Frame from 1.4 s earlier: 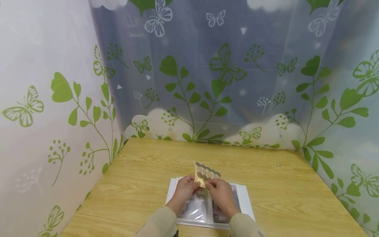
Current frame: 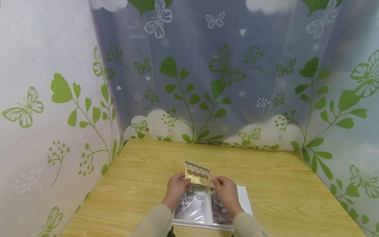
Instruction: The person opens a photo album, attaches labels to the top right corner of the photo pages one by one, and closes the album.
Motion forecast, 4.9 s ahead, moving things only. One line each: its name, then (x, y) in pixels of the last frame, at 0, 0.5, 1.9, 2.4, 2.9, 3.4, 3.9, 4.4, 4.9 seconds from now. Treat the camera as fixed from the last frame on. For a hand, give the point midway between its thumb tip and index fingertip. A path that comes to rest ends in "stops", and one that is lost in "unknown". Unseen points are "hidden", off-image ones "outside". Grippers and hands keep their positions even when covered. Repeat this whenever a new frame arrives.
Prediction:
sheet of round brown stickers: (198, 174) (191, 169) (188, 170) stops
round tan sticker: (212, 180) (214, 182) (214, 184) (214, 183) (212, 184) (211, 183) (209, 181) (204, 181) (203, 180)
left hand: (190, 175) (182, 169) (179, 172) (187, 178) (195, 191) (194, 200) stops
right hand: (211, 177) (213, 178) (214, 180) (214, 180) (214, 180) (212, 179) (209, 178) (204, 177) (203, 177)

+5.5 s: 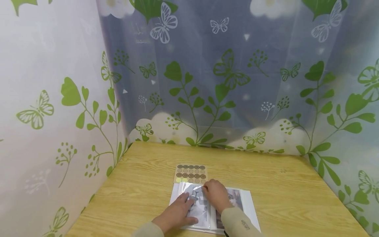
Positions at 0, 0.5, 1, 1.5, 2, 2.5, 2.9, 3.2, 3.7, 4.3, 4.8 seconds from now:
right hand: (202, 185) (202, 189) (201, 190) (198, 189) (196, 192) (199, 195) (201, 195) (202, 194) (201, 192) (197, 189) (197, 192)

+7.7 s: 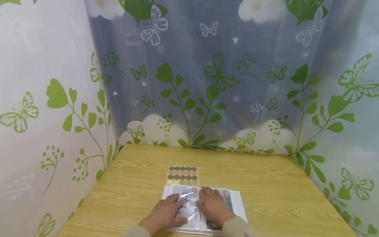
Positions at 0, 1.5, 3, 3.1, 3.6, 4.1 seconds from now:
left hand: (186, 206) (172, 186) (170, 177) stops
right hand: (198, 192) (206, 184) (199, 181) stops

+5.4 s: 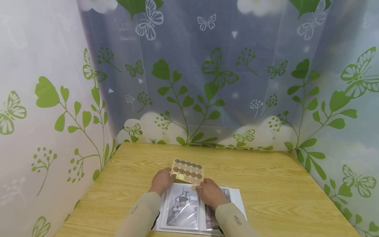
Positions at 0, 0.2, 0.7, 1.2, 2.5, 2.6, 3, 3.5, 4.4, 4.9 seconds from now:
sheet of round brown stickers: (188, 171) (188, 171) (190, 170) (190, 169) (198, 167) (198, 167) (197, 167) (200, 167) (200, 167) (195, 169)
left hand: (174, 169) (174, 169) (176, 168) (178, 166) (183, 165) (183, 166) (180, 169) (182, 167) (193, 172) (194, 173)
right hand: (199, 182) (199, 182) (202, 182) (209, 180) (213, 180) (213, 176) (213, 174) (217, 172) (214, 176) (214, 171)

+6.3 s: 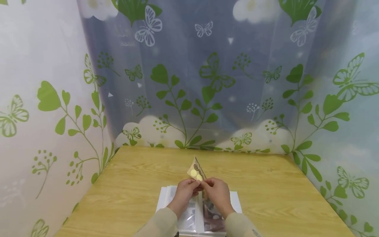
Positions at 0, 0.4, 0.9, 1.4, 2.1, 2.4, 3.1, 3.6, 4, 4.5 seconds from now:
sheet of round brown stickers: (197, 172) (196, 172) (197, 172) (199, 170) (186, 169) (178, 166) (179, 172) stops
round tan sticker: hidden hidden (202, 183) (207, 184) (224, 182) (227, 183) (229, 184) stops
left hand: (201, 179) (200, 180) (200, 179) (197, 178) (186, 169) (178, 167) (173, 172) (182, 173) (192, 179) (206, 196)
right hand: (202, 179) (201, 180) (203, 179) (208, 177) (225, 180) (228, 181) (230, 182) stops

